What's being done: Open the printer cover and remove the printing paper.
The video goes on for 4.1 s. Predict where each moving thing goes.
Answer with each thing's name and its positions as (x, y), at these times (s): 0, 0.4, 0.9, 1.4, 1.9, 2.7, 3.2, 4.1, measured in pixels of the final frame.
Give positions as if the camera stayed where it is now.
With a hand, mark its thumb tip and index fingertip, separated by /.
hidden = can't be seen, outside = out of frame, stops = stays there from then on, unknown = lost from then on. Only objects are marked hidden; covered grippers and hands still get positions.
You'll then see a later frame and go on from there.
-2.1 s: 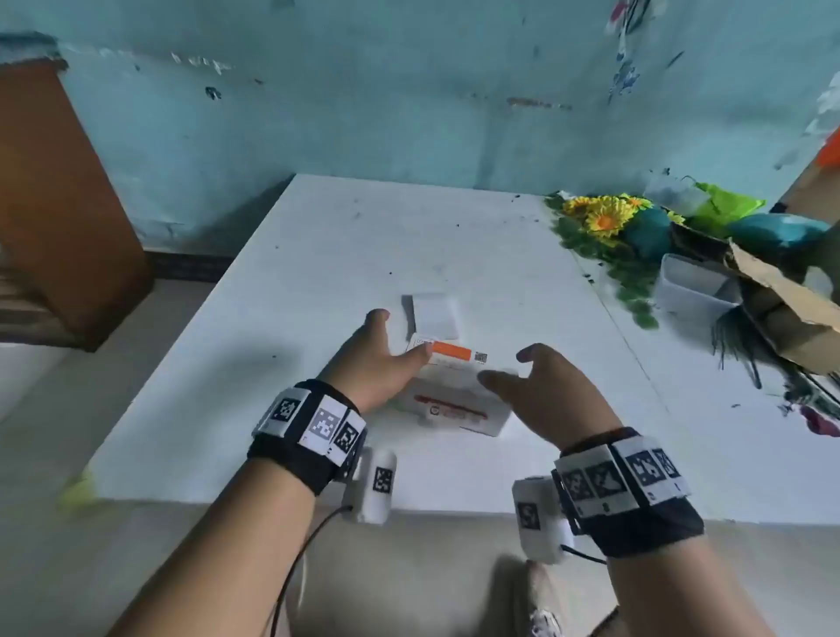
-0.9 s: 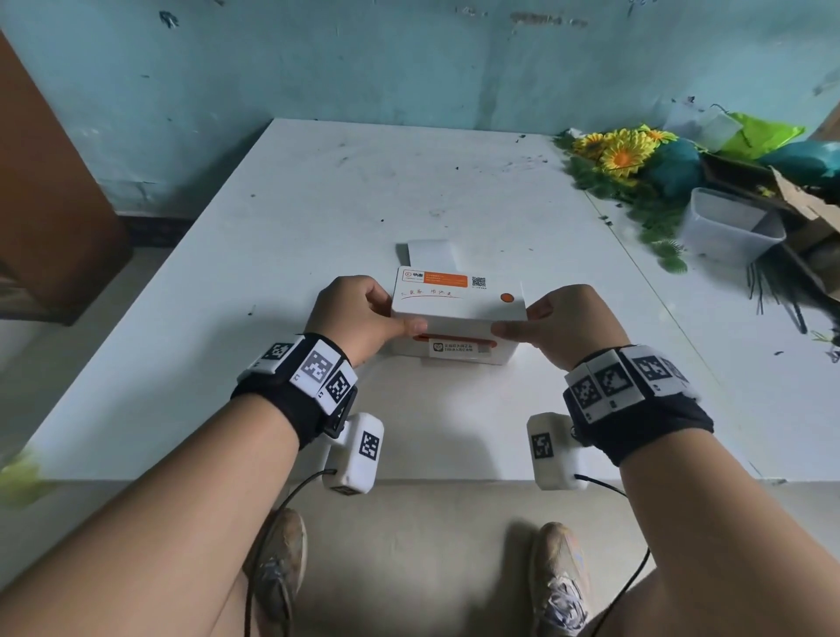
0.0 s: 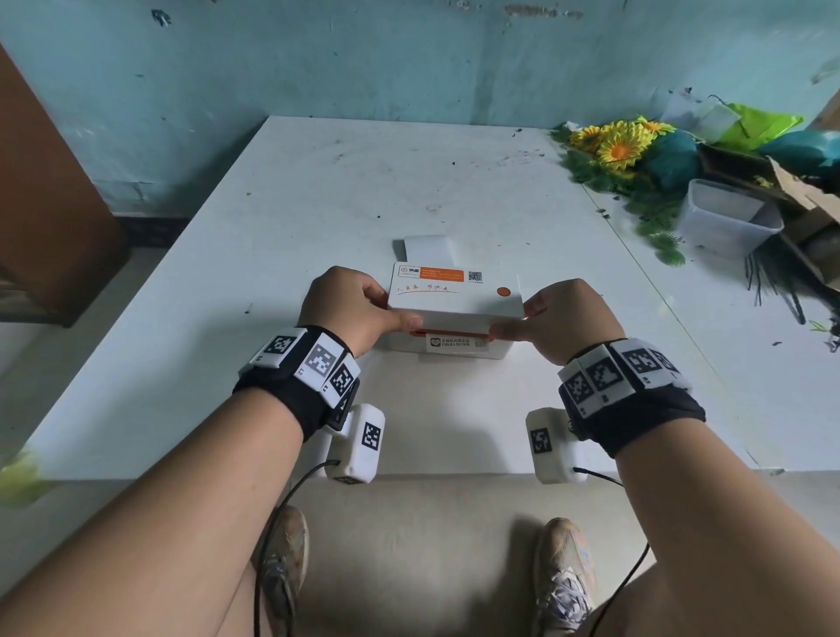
printed shipping label: (457, 343) (457, 343) (457, 343) (457, 343) (457, 343) (449, 328) (453, 333) (439, 324)
left hand: (424, 324)/(392, 315) (424, 323)/(402, 318) (425, 273)/(394, 307) (387, 237)/(383, 299) (437, 280)/(401, 277) (427, 266)/(410, 282) (431, 266)/(413, 284) (407, 310)/(390, 280)
right hand: (488, 329)/(524, 328) (493, 330)/(548, 335) (502, 303)/(526, 326) (513, 258)/(517, 296) (483, 280)/(505, 253) (472, 342)/(477, 331) (450, 355)/(470, 327) (472, 351)/(433, 332)

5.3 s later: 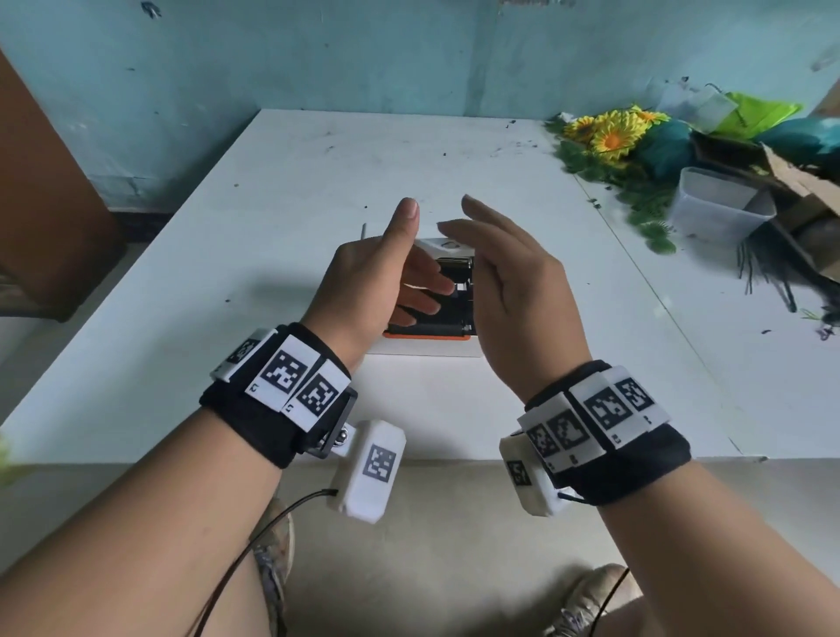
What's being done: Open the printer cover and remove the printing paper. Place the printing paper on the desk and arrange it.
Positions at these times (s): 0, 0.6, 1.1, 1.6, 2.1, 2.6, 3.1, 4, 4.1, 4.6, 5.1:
white and orange label printer: (440, 296) (440, 296) (440, 296) (440, 296) (440, 296) (400, 289) (455, 280) (525, 256) stops
printed shipping label: (446, 247) (508, 219) (580, 260) (584, 325) (548, 317) stops
blank white fanfold printing paper: (393, 232) (393, 232) (393, 232) (393, 232) (393, 232) (393, 232) (393, 232) (408, 248) (407, 247) (409, 244) (413, 242)
left hand: (408, 203)/(435, 272) (478, 244)/(477, 244) (527, 221)/(545, 258) (564, 280)/(551, 294) (451, 299)/(464, 316) (355, 271)/(364, 290) (409, 255)/(412, 278) (379, 242)/(393, 252) (387, 248)/(393, 253) (383, 265)/(389, 248) (400, 259)/(391, 261)
right hand: (491, 254)/(449, 226) (538, 257)/(547, 217) (609, 282)/(610, 255) (604, 332)/(583, 318) (525, 305)/(523, 298) (416, 273)/(385, 331) (392, 259)/(384, 304) (431, 243)/(430, 264) (421, 243)/(419, 262) (438, 264)/(435, 266) (442, 258)/(436, 257)

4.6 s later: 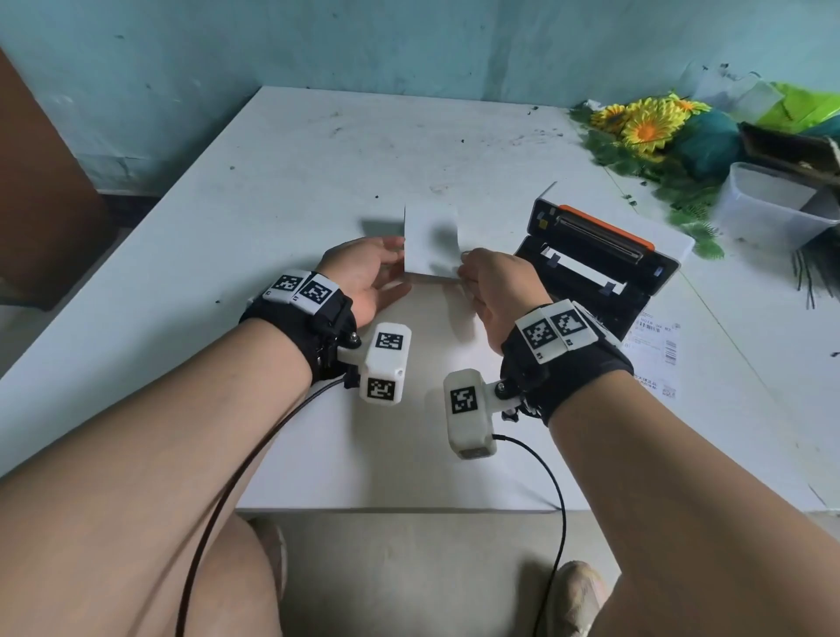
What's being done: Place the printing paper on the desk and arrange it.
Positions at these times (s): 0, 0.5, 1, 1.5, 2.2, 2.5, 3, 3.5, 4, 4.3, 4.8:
blank white fanfold printing paper: (430, 242) (434, 239) (419, 224) (432, 222) (439, 230) (436, 227) (427, 223) (428, 241) (470, 193) (447, 225) (452, 258)
left hand: (398, 265)/(406, 245) (416, 257)/(406, 259) (399, 265)/(403, 260) (406, 263)/(411, 257) (429, 250)/(424, 258) (425, 250)/(422, 259) (400, 225)/(399, 255) (419, 234)/(413, 256) (399, 237)/(398, 235) (370, 202)/(394, 220) (431, 277)/(442, 251)
right hand: (461, 265)/(458, 268) (467, 258)/(459, 258) (447, 257)/(446, 246) (441, 258)/(446, 248) (439, 263)/(450, 271) (432, 252)/(442, 269) (461, 242)/(459, 246) (498, 184)/(473, 194) (499, 180)/(515, 162) (477, 211)/(491, 206) (466, 296)/(488, 249)

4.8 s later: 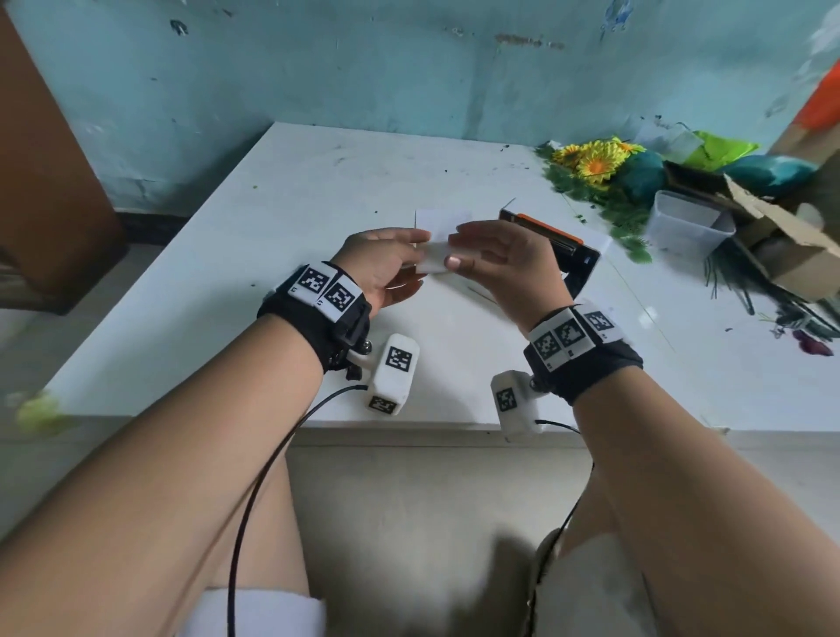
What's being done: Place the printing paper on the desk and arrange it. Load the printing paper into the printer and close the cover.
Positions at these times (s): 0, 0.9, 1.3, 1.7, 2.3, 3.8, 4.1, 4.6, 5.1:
white and orange label printer: (558, 256) (536, 258) (543, 260) (517, 266) (494, 282) (457, 292) stops
blank white fanfold printing paper: (438, 243) (429, 219) (436, 237) (419, 238) (415, 238) (453, 286) stops
left hand: (423, 257)/(431, 239) (427, 231)/(420, 219) (434, 242)/(432, 237) (419, 258)/(408, 238) (421, 248)/(403, 239) (426, 203)/(436, 230) (415, 215)/(437, 241) (387, 216)/(435, 254) (391, 219)/(429, 253)
right hand: (448, 266)/(463, 237) (460, 289)/(482, 268) (470, 285)/(491, 282) (458, 301)/(482, 306) (462, 296)/(497, 282) (461, 261)/(475, 270) (454, 276)/(462, 274) (457, 285)/(454, 273) (458, 273)/(452, 264)

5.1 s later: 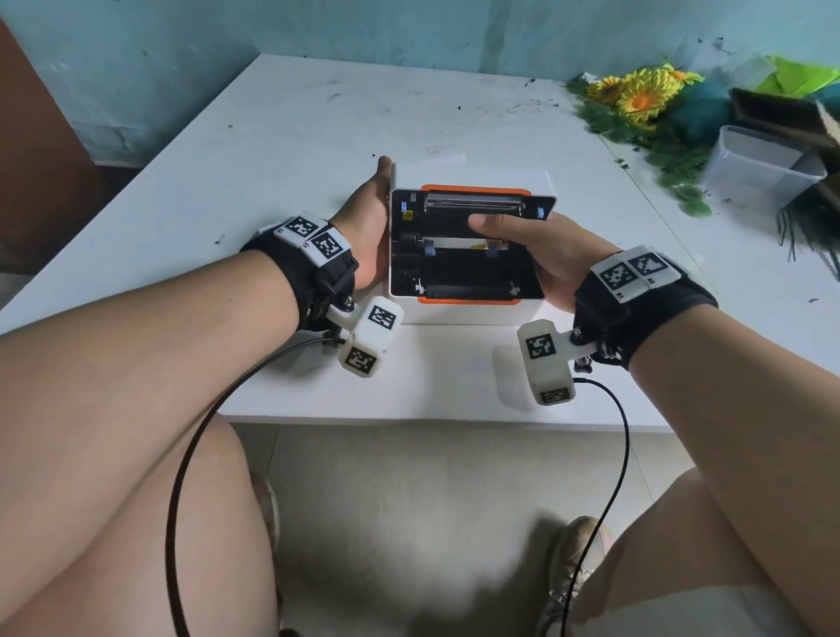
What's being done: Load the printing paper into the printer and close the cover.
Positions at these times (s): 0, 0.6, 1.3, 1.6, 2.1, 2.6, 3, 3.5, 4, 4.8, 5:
left hand: (384, 154)/(435, 201) (401, 137)/(453, 208) (400, 127)/(439, 191) (437, 161)/(452, 213) (448, 179)/(440, 201) (451, 173)/(445, 198) (448, 175)/(446, 202) (450, 176)/(452, 200) (457, 168)/(456, 200) (456, 173)/(446, 199) (451, 154)/(428, 195)
right hand: (471, 224)/(463, 214) (474, 244)/(468, 228) (514, 172)/(476, 216) (512, 172)/(486, 214) (513, 174)/(480, 219) (513, 173)/(478, 217) (516, 177)/(475, 220) (514, 173)/(478, 215) (520, 172)/(489, 217) (520, 171)/(498, 214) (520, 171)/(499, 211)

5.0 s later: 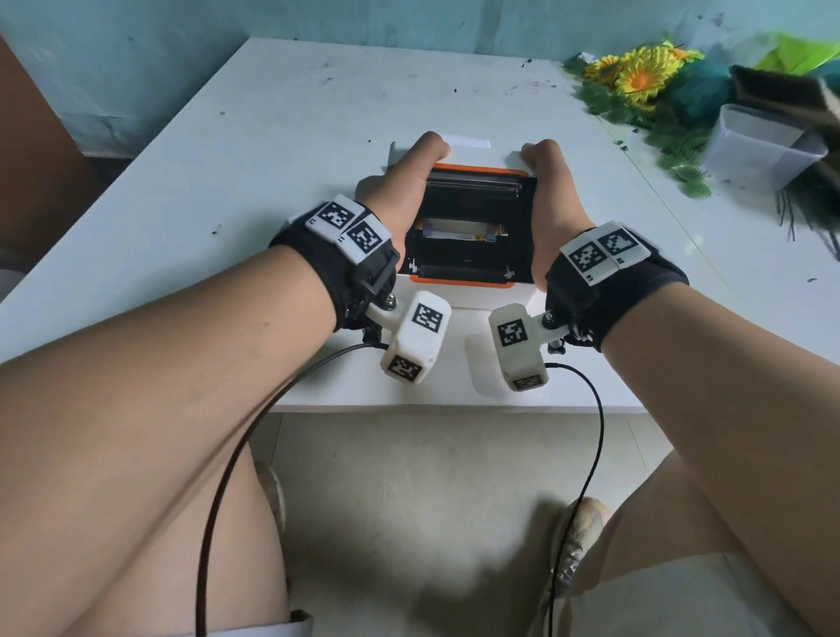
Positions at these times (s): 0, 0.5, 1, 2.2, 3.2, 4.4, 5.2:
white and orange label printer: (467, 232) (464, 234) (463, 235) (447, 226) stops
blank white fanfold printing paper: (459, 229) (459, 230) (459, 230) (446, 226) (449, 236) (453, 251) (454, 259)
left hand: (450, 137)/(426, 181) (454, 142)/(431, 184) (454, 143)/(427, 183) (443, 142)/(424, 187) (434, 126)/(412, 172) stops
right hand: (520, 153)/(499, 195) (518, 147)/(492, 195) (520, 147)/(493, 197) (505, 140)/(477, 190) (506, 140)/(478, 187) (506, 138)/(475, 189) (499, 145)/(479, 192)

